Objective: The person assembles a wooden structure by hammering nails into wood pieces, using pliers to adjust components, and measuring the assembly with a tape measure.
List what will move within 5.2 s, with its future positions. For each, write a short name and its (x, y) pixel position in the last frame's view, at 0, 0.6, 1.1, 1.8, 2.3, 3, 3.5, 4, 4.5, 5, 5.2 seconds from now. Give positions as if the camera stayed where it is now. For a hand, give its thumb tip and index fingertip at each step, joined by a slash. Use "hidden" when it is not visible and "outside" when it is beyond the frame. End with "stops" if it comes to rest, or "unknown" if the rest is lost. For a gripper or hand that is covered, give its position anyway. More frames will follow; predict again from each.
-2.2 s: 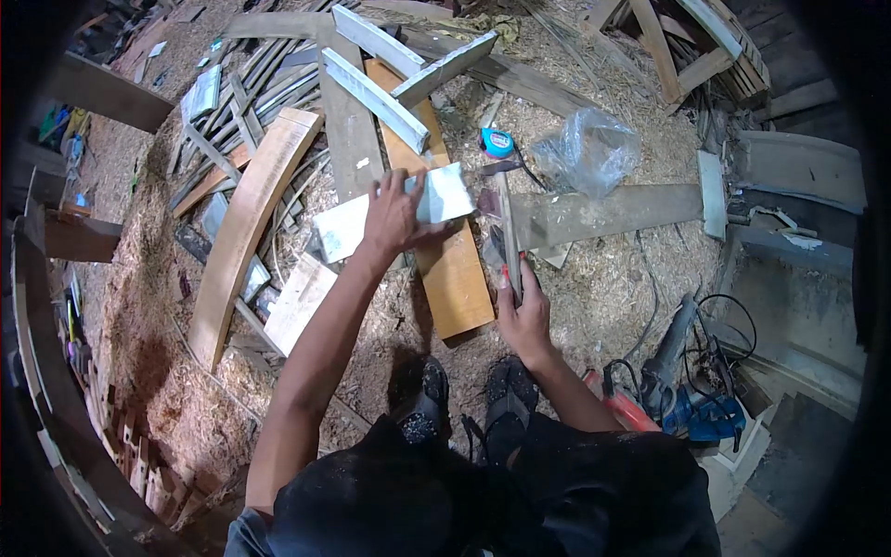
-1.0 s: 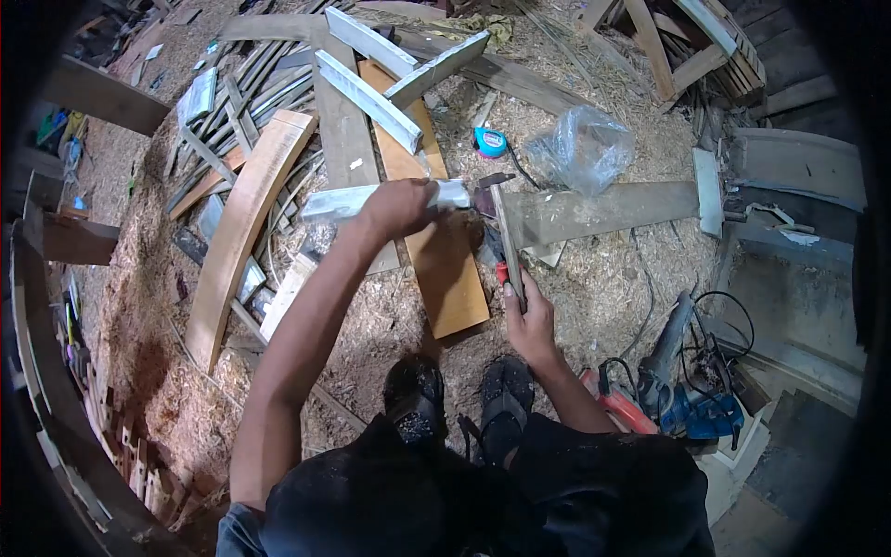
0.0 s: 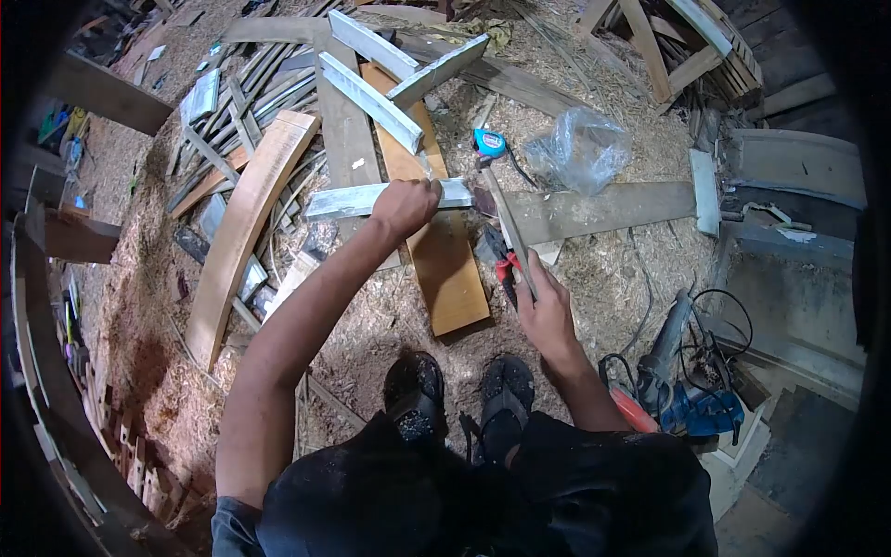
wooden-handled hammer: (507, 224) (483, 233) (505, 224) (517, 242) (514, 242) (516, 240) (509, 247) (502, 251) (512, 242) (496, 238) (499, 238)
left hand: (429, 200)/(426, 192) (429, 211)/(426, 199) (465, 229)/(441, 171) (464, 227)/(442, 176) (463, 225)/(442, 174) (465, 227)/(443, 176) (420, 228)/(434, 201) (429, 220)/(426, 205) (442, 230)/(438, 193) (477, 221)/(441, 165) (476, 221)/(440, 168)
right hand: (522, 279)/(532, 245) (508, 287)/(511, 248) (511, 284)/(520, 256) (514, 297)/(526, 269) (511, 294)/(521, 266) (513, 294)/(518, 273) (524, 298)/(528, 274) (515, 302)/(523, 278) (514, 294)/(522, 269) (506, 289)/(515, 258) (506, 289)/(517, 256)

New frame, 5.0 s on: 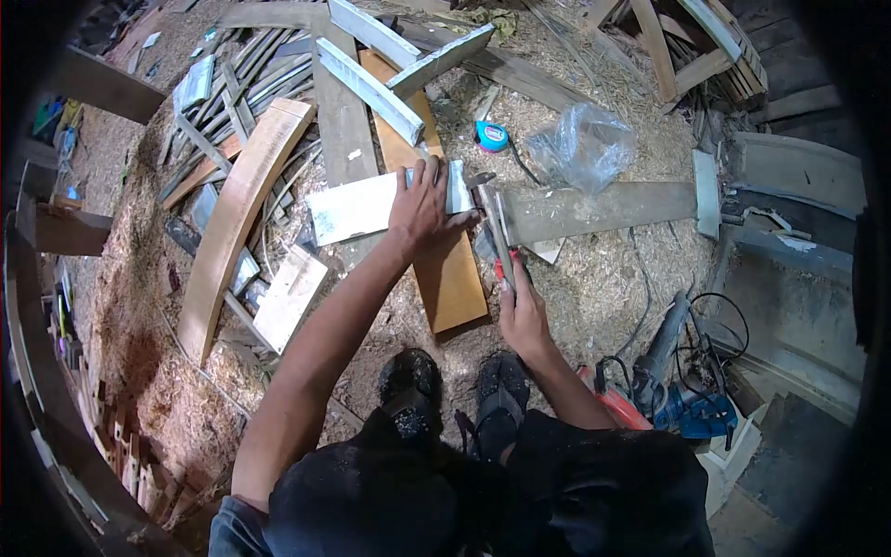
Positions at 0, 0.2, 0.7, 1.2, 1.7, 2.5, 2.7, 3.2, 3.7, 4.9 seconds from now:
white painted wooden board: (388, 202) (390, 202) (388, 202) (372, 214) (360, 225) (409, 209) (409, 211) (409, 210) (409, 206) (402, 245)
wooden-handled hammer: (497, 235) (500, 235) (513, 241) (474, 281) (475, 277) (517, 243) (524, 235) (524, 213) (514, 229) (504, 275)
left hand: (478, 217)/(442, 158) (476, 217)/(440, 160) (471, 223)/(442, 165) (404, 251)/(399, 185) (408, 255)/(400, 210) (466, 221)/(443, 162) (473, 218)/(444, 163) (474, 220)/(442, 168) (473, 213)/(446, 162) (425, 190)/(407, 189)
right hand: (506, 288)/(516, 256) (505, 288)/(517, 255) (518, 285)/(520, 269) (499, 316)/(507, 309) (501, 311)/(507, 310) (525, 283)/(511, 292) (526, 275)/(515, 284) (521, 259)/(513, 262) (524, 263)/(518, 272) (500, 291)/(494, 287)

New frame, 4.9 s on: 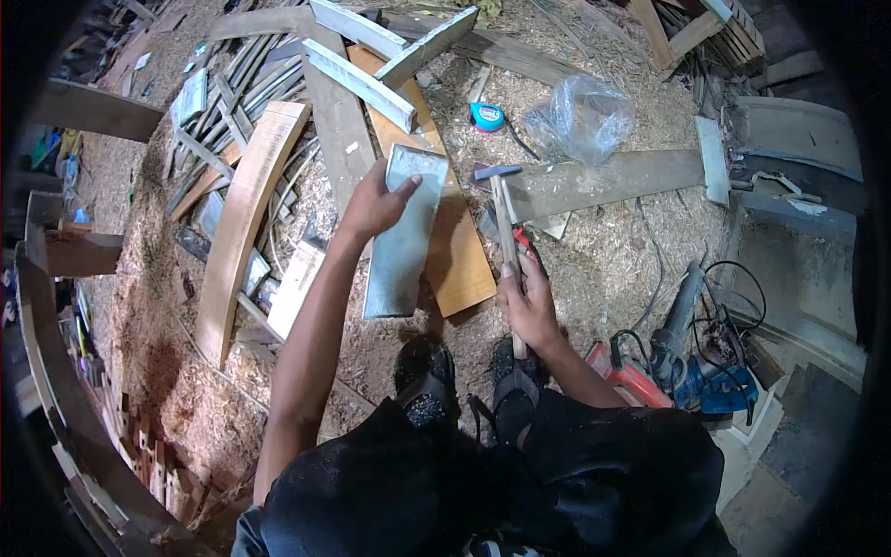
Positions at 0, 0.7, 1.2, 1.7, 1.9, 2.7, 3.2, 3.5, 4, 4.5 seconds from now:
white painted wooden board: (404, 231) (422, 314) (397, 189) (378, 162) (377, 155) (375, 167) (377, 177) stops
wooden-handled hammer: (508, 253) (532, 223) (497, 186) (483, 226) (464, 245) (501, 246) (505, 236) (487, 242) (455, 274) (456, 273)
left hand: (421, 175)/(404, 176) (458, 257)/(475, 273) (273, 237)/(287, 223) (373, 136)/(345, 106) (372, 129)/(346, 101) (356, 149)/(328, 126) (398, 196)/(398, 163) (399, 197)/(397, 163) (402, 192)/(412, 161) (407, 188)/(413, 156)
right hand: (505, 270)/(499, 266) (502, 261)/(510, 232) (464, 226)/(478, 216) (482, 273)/(487, 258) (484, 295)/(487, 262) (506, 301)/(510, 274) (515, 285)/(509, 261) (508, 288)/(502, 266) (489, 317)/(478, 287) (497, 311)/(489, 284)

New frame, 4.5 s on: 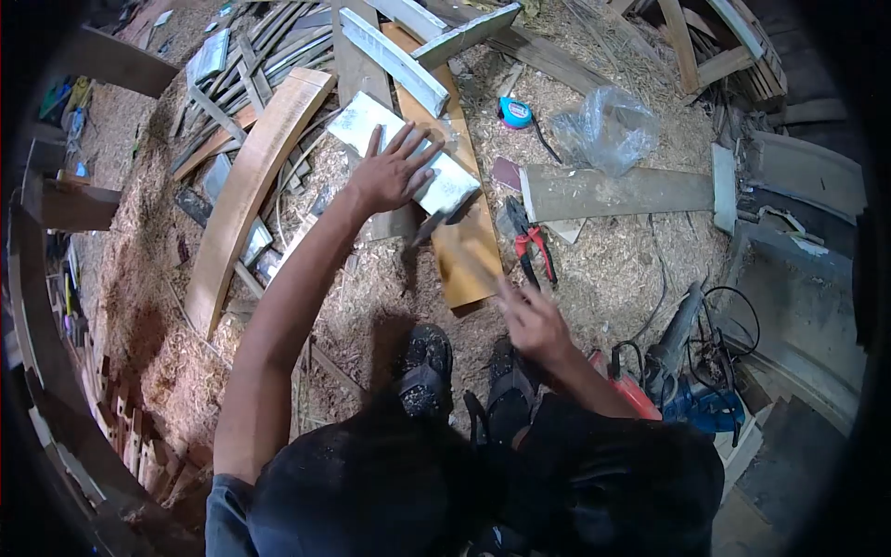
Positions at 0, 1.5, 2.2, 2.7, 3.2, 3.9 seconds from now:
white painted wooden board: (405, 157) (437, 180) (430, 184) (422, 183) (421, 182) (421, 174)
wooden-handled hammer: (471, 265) (546, 206) (559, 189) (546, 176) (545, 190) (527, 208)
left hand: (429, 172)/(438, 142) (505, 198)/(472, 134) (494, 193)/(464, 139) (482, 199)/(460, 139) (482, 200)/(459, 137) (484, 180)/(456, 149)
right hand: (507, 308)/(502, 280) (551, 262)/(560, 229) (567, 244)/(577, 205) (566, 230)/(566, 188) (563, 232)/(564, 209) (534, 259)/(544, 226)

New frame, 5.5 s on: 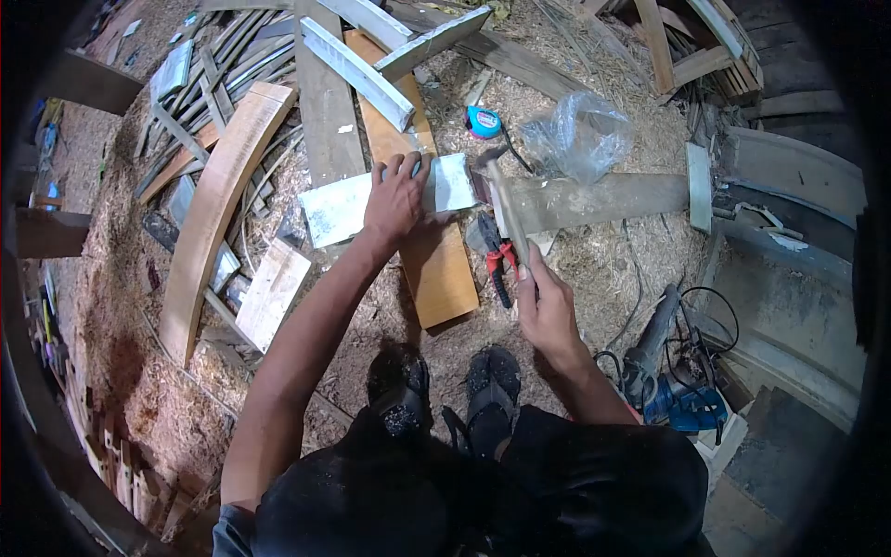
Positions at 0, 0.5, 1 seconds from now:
wooden-handled hammer: (511, 220) (526, 204) (515, 239)
right hand: (526, 272)/(530, 241) (535, 265)/(541, 230) (513, 285)/(513, 270)

